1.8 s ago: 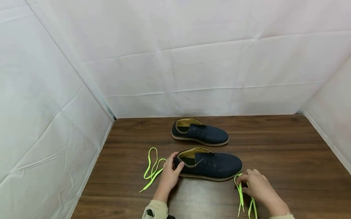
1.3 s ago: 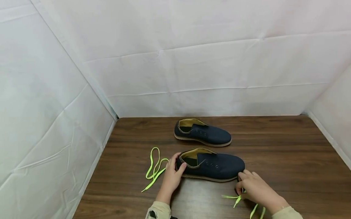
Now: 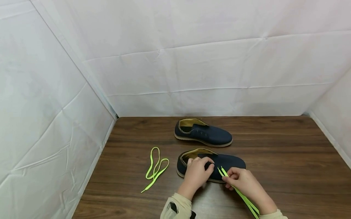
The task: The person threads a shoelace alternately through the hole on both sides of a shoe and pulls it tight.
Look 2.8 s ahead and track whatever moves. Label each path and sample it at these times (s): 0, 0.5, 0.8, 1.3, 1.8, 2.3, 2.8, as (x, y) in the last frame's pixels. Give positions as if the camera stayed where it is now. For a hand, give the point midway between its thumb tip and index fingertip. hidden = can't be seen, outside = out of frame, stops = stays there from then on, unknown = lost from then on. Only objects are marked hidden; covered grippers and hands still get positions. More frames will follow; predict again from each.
neon green shoelace: (241, 195) (242, 198) (237, 195) (234, 193) (230, 189) (226, 185) (220, 175)
right hand: (223, 176) (221, 175) (221, 179) (221, 163) (218, 160) (216, 139) (219, 121)

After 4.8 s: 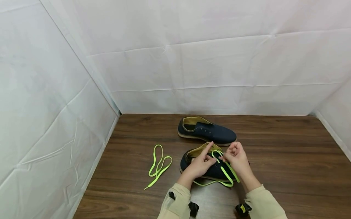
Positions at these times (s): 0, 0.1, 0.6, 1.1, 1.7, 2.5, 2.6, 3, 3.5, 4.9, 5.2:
right hand: (226, 149) (225, 150) (224, 151) (224, 152) (219, 144) (222, 146) (223, 146) (223, 149) (222, 149) (220, 143) (219, 144)

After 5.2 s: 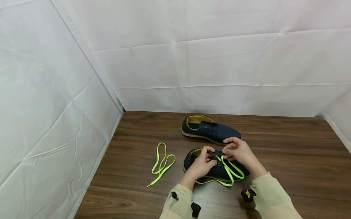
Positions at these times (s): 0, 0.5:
neon green shoelace: (228, 170) (225, 158)
right hand: (223, 144) (239, 114)

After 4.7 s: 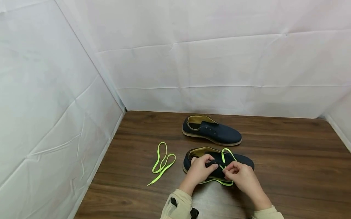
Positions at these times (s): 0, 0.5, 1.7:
right hand: (224, 169) (225, 170) (236, 161)

